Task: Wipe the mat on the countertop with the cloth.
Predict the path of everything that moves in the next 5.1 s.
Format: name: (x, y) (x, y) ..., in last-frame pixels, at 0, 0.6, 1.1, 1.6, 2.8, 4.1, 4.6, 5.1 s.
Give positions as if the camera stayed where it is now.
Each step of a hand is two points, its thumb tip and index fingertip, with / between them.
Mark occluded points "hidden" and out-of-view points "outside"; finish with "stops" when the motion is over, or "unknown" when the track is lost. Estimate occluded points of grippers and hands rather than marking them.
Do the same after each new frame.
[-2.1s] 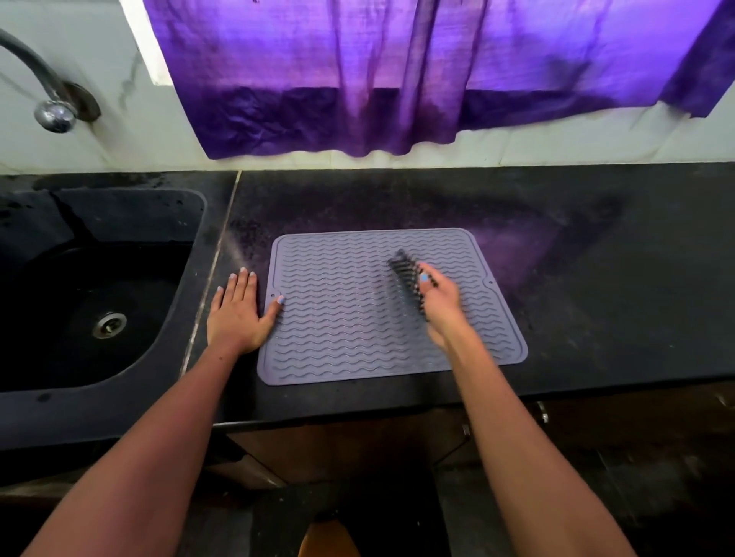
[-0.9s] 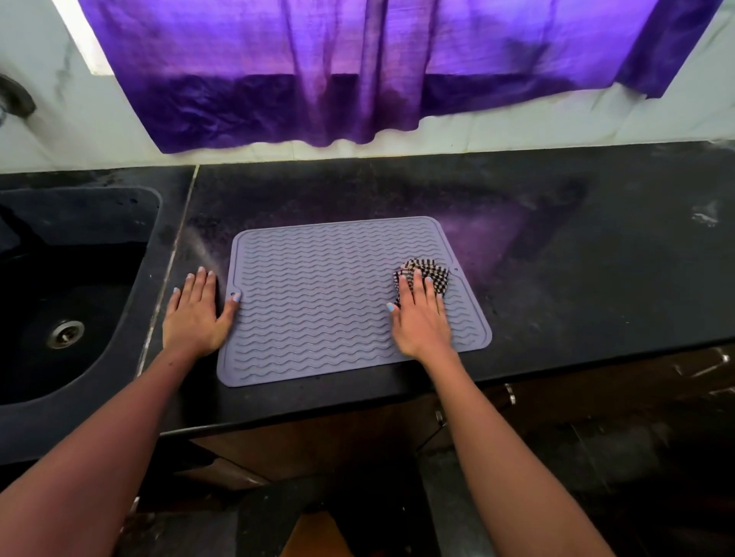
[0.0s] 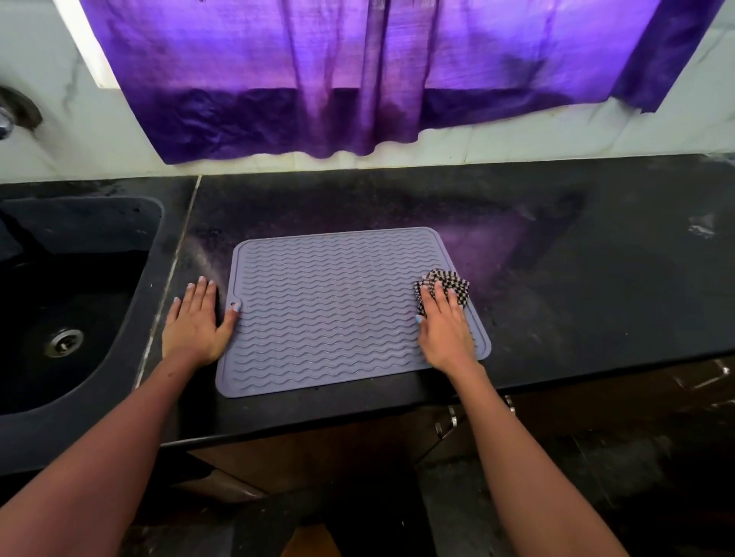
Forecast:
black and white checkered cloth: (442, 291) (461, 305) (470, 301) (470, 315) (353, 310) (304, 312) (264, 326) (237, 334)
left hand: (236, 305)/(207, 283) (236, 306)/(206, 283) (232, 305)/(207, 283) (225, 305)/(207, 284) (216, 312)/(202, 289) (217, 318)/(209, 289) (212, 318)/(210, 291) (201, 322)/(209, 290)
right hand: (422, 317)/(427, 282) (443, 331)/(446, 297) (473, 303)/(471, 284) (454, 340)/(456, 307) (334, 336)/(342, 295) (299, 321)/(305, 294) (242, 365)/(241, 323) (224, 364)/(225, 327)

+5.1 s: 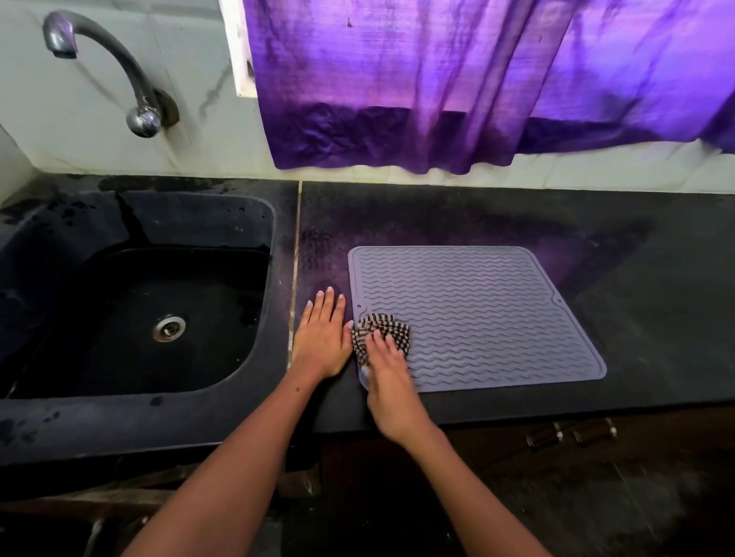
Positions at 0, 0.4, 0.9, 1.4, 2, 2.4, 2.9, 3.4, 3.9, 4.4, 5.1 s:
black and white checkered cloth: (381, 335) (382, 332) (380, 301) (381, 279) (401, 253) (379, 262) (415, 247) (414, 248) (438, 258) (467, 259) (490, 266)
right hand: (370, 362)/(369, 327) (388, 335)/(381, 314) (368, 329)/(369, 296) (369, 295)/(371, 264) (403, 244)/(399, 239) (370, 286)/(365, 259) (405, 263)/(402, 239) (420, 248)/(412, 237) (428, 285)/(429, 253) (469, 277)/(461, 250) (497, 277)/(489, 258)

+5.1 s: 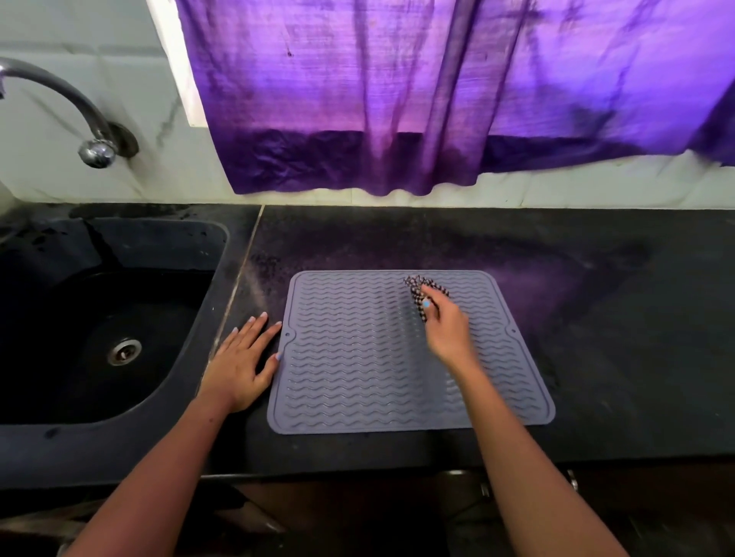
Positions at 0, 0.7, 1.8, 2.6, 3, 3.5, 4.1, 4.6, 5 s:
black and white checkered cloth: (425, 293) (457, 300) (423, 341) (457, 332) (495, 314) (486, 334) (517, 343) (544, 355) (533, 367)
right hand: (431, 305)/(426, 284) (463, 307)/(457, 290) (422, 376)/(404, 344) (444, 367)/(440, 327) (512, 329)/(506, 307) (480, 362)/(466, 330) (502, 371)/(501, 339) (536, 372)/(534, 344) (525, 397)/(514, 361)

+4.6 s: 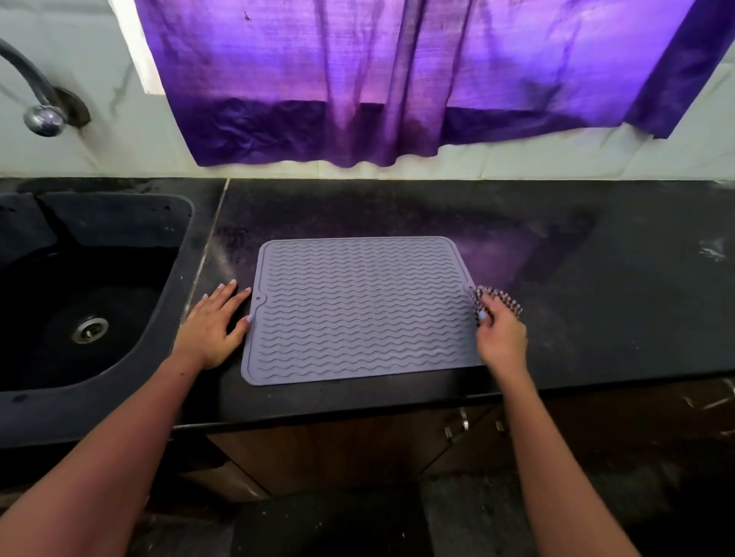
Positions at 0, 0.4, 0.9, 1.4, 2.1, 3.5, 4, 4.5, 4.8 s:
black and white checkered cloth: (495, 303) (486, 316) (464, 318) (454, 296) (391, 313) (290, 318) (290, 325) (292, 276) (278, 294)
right hand: (487, 318)/(486, 295) (479, 342)/(470, 313) (444, 351)/(448, 314) (452, 301)/(451, 284) (386, 320)/(382, 296) (284, 344)/(271, 310) (266, 415)/(270, 357) (275, 296)/(279, 264) (259, 326)/(258, 295)

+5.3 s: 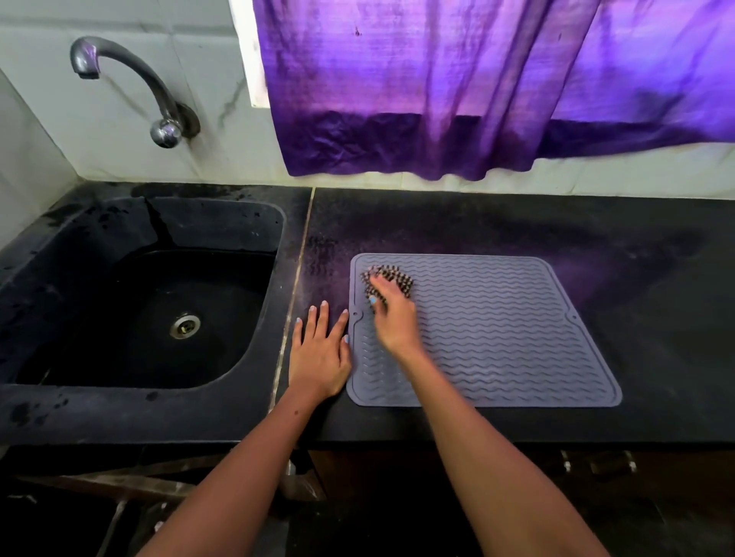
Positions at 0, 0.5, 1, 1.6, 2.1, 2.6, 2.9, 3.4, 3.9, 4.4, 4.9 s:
black and white checkered cloth: (388, 283) (377, 290) (378, 278) (376, 265) (376, 265) (407, 262) (411, 260) (437, 261) (480, 234) (472, 259) (504, 265)
left hand: (344, 337)/(343, 307) (344, 317)/(339, 300) (347, 314)/(333, 288) stops
right hand: (374, 300)/(370, 274) (370, 311)/(356, 289) (366, 307)/(360, 274) (369, 292)/(362, 257) (372, 283)/(361, 261) (400, 292)/(389, 259) (410, 263)/(402, 248) (426, 291)/(422, 253) (472, 249)/(474, 225) (462, 270)/(456, 253) (491, 291)/(489, 258)

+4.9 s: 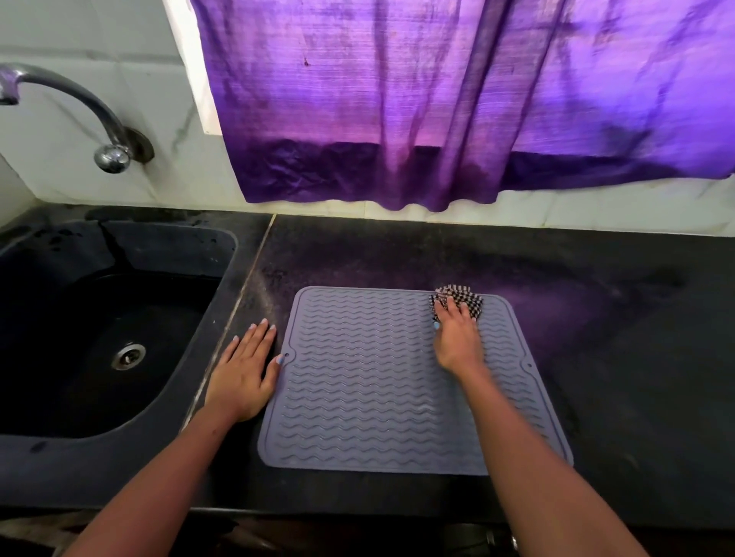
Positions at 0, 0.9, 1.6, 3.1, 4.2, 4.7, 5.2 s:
black and white checkered cloth: (457, 303) (485, 308) (506, 342) (551, 413) (449, 381) (382, 388) (341, 405)
left hand: (278, 358)/(268, 326) (278, 358)/(269, 326) (279, 358)/(269, 326) (274, 373)/(264, 339) (266, 376)/(247, 343) stops
right hand: (442, 331)/(442, 295) (469, 334)/(470, 298) (484, 365)/(496, 329) (507, 441)/(535, 396) (443, 405)/(448, 364) (371, 423)/(370, 378) (323, 438)/(330, 385)

